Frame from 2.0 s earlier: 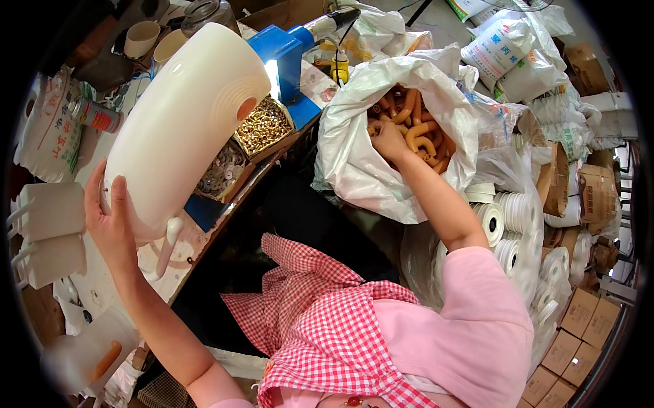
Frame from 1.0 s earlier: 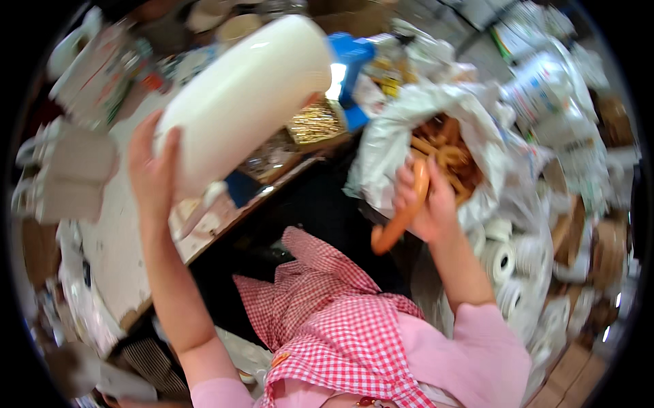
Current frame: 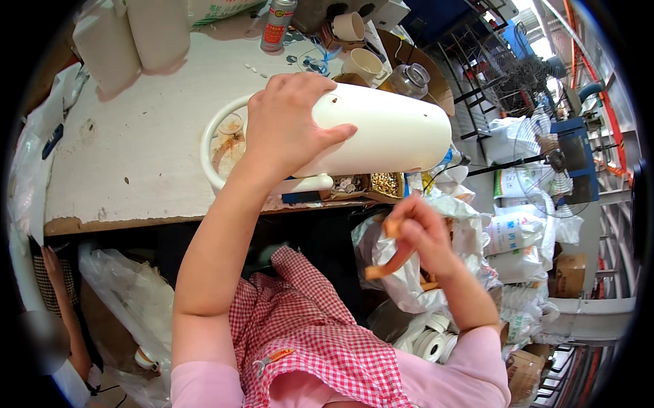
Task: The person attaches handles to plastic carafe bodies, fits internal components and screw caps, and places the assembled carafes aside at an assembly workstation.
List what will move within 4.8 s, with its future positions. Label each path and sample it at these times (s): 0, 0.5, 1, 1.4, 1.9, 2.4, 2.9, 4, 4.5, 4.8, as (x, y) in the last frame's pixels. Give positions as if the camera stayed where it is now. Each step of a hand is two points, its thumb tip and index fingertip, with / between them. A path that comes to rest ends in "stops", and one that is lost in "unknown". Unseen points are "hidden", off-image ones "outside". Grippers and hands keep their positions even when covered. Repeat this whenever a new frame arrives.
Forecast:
white plastic carafe body: (363, 131) (358, 134) (358, 147) (352, 136) (349, 131) (352, 141) (360, 141) (170, 205) (185, 194) (186, 193)
orange plastic handle: (401, 253) (406, 104) (393, 113) (362, 86) (353, 98) (353, 99) (392, 95) (110, 148) (122, 148) (123, 149)
small brass rivet: hidden hidden hidden hidden hidden hidden hidden hidden (372, 165) (323, 101)
left hand: (343, 125)/(328, 87) (351, 124)/(333, 86) (352, 124)/(335, 84) (348, 124)/(334, 83) (345, 127)/(331, 87) (343, 127)/(329, 92) (367, 108)/(356, 83) (85, 177)/(83, 174) (98, 180)/(93, 173) (101, 185)/(95, 178)
right hand: (395, 229)/(394, 213) (352, 100)/(350, 86) (356, 100)/(359, 87) (351, 101)/(353, 81) (349, 113)/(349, 90) (342, 113)/(348, 92) (436, 128)/(428, 125) (372, 178)/(376, 178) (378, 162)/(386, 158) (335, 103)/(345, 89)

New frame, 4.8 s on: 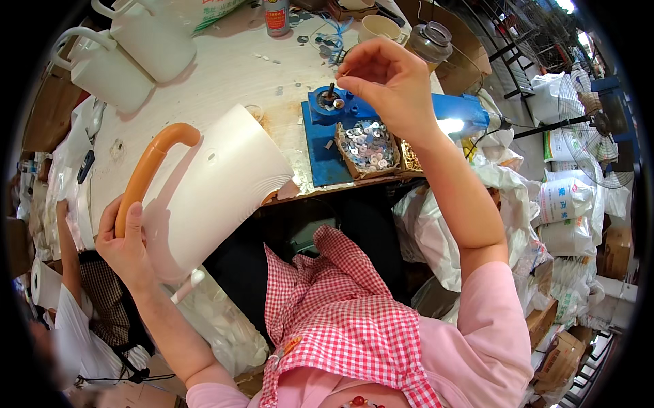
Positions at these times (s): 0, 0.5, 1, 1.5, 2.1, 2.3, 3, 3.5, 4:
white plastic carafe body: (215, 192) (214, 194) (212, 192) (212, 193) (216, 190) (217, 190) (296, 111) (304, 113) (305, 120)
orange plastic handle: (147, 165) (145, 169) (140, 166) (146, 168) (148, 167) (150, 164) (240, 59) (263, 55) (285, 53)
left hand: (133, 201)/(127, 195) (133, 204)/(127, 196) (125, 204)/(122, 197) (132, 203)/(126, 197) (135, 201)/(128, 195) (134, 198)/(128, 193) (215, 85)/(192, 75) (249, 68)/(230, 71) (311, 59)/(288, 61)
right hand: (342, 81)/(349, 65) (328, 89)/(330, 78) (370, 137)/(370, 132) (369, 141)/(370, 139) (343, 91)/(343, 86) (349, 89)/(348, 85) (381, 106)/(357, 98) (377, 104)/(355, 104) (365, 94)/(340, 97)

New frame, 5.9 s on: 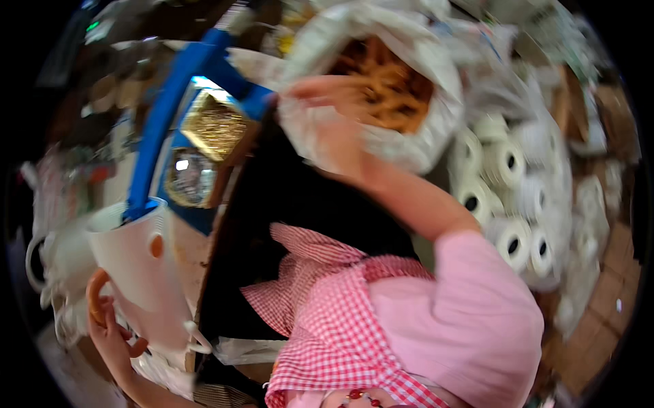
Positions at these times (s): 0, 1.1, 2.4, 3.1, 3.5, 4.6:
white plastic carafe body: (143, 275) (296, 245) (254, 279) (130, 351) (134, 333) (134, 333)
orange plastic handle: (97, 301) (269, 293) (286, 304) (142, 353) (137, 345) (137, 345)
white round carafe base cap: hidden (389, 91) (269, 171) (150, 315) (159, 312) (159, 312)
white plastic carafe body: (96, 211) (96, 211) (96, 211) (96, 211) (96, 211) (294, 282)
left hand: (105, 301)/(102, 283) (286, 306)/(264, 286) (316, 309)/(285, 299) (152, 345)/(150, 344) (112, 276)/(90, 270) (241, 345)/(226, 335)
right hand: (309, 127)/(307, 108) (394, 161)/(389, 111) (267, 223)/(263, 191) (286, 175)/(284, 182) (307, 185)/(306, 188) (325, 219)/(329, 213)

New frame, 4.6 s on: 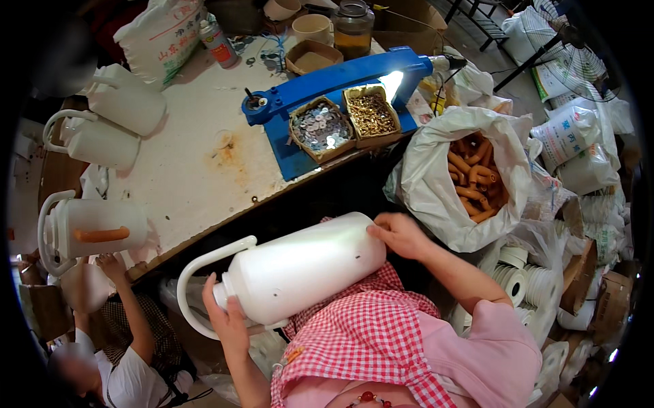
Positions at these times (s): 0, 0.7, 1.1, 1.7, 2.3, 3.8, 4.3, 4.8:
white plastic carafe body: (305, 267) (309, 253) (309, 254) (308, 260) (306, 264) (258, 273) (239, 154) (322, 106)
small brass rivet: hidden hidden (365, 106) (259, 94) (260, 86) hidden hidden hidden
left hand: (228, 297)/(214, 280) (239, 269)/(221, 255) (237, 273)/(218, 258) (238, 278)/(218, 262) (236, 284)/(217, 259) (162, 321)/(169, 311) (130, 203)/(146, 193) (206, 130)/(217, 125)
right hand: (369, 225)/(371, 223) (371, 116)/(373, 111) (367, 112)/(370, 108) (257, 85)/(256, 83) (306, 109)/(304, 105) (296, 144)/(301, 144) (276, 94)/(276, 84) (385, 65)/(385, 53)

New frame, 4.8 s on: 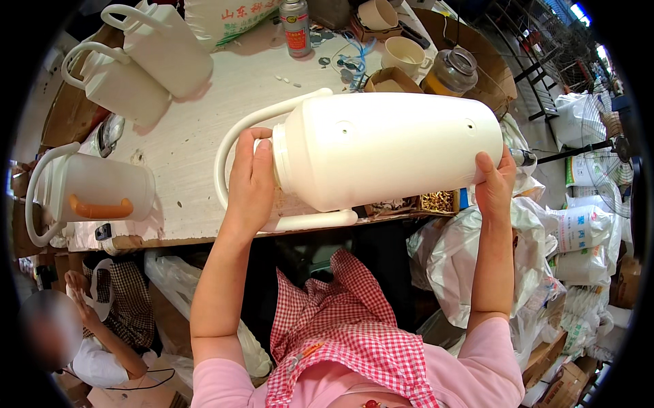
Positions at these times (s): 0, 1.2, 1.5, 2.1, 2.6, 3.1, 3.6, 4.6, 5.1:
white plastic carafe body: (388, 148) (400, 146) (398, 143) (394, 140) (410, 155) (401, 147) (401, 145) (390, 166) (385, 165)
orange plastic handle: hidden hidden (483, 244) (487, 281) (407, 289) (407, 302) (430, 260) (411, 104) (377, 113)
left hand: (263, 140)/(276, 136) (325, 122)/(324, 89) (322, 115)/(320, 87) (320, 116)/(318, 90) (352, 131)/(342, 96) (359, 142)/(343, 103) (372, 140)/(352, 99) (382, 137)/(358, 98) (376, 145)/(355, 104)
right hand: (481, 152)/(480, 131) (488, 249)/(490, 243) (473, 247)/(478, 243) (499, 269)/(500, 253) (404, 285)/(431, 264) (416, 290)/(420, 285) (430, 268)/(425, 253) (367, 91)/(394, 85) (360, 116)/(387, 96)

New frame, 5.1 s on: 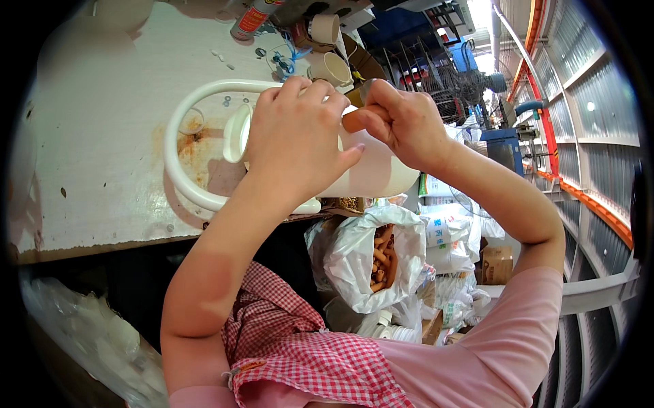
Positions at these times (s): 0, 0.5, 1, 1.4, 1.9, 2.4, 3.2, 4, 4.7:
white plastic carafe body: (353, 163) (336, 151) (354, 150) (342, 147) (365, 149) (202, 196) (242, 161) (220, 164) (250, 223)
orange plastic handle: (366, 119) (355, 110) (398, 113) (396, 106) (385, 73) (143, 115) hidden hidden (190, 186)
left hand: (347, 145)/(338, 104) (339, 137)/(330, 105) (353, 147)/(340, 106) (379, 108)/(364, 85) (375, 81)/(350, 68) (108, 176)/(86, 160) (163, 143)/(136, 133) (134, 145)/(114, 143) (182, 228)/(149, 223)
right hand: (352, 118)/(377, 108) (343, 112)/(365, 101) (419, 129)/(423, 116) (395, 147)/(386, 142) (398, 189)/(395, 186) (323, 183)/(325, 185) (292, 298)/(291, 297) (314, 275)/(307, 276) (339, 113)/(330, 113)

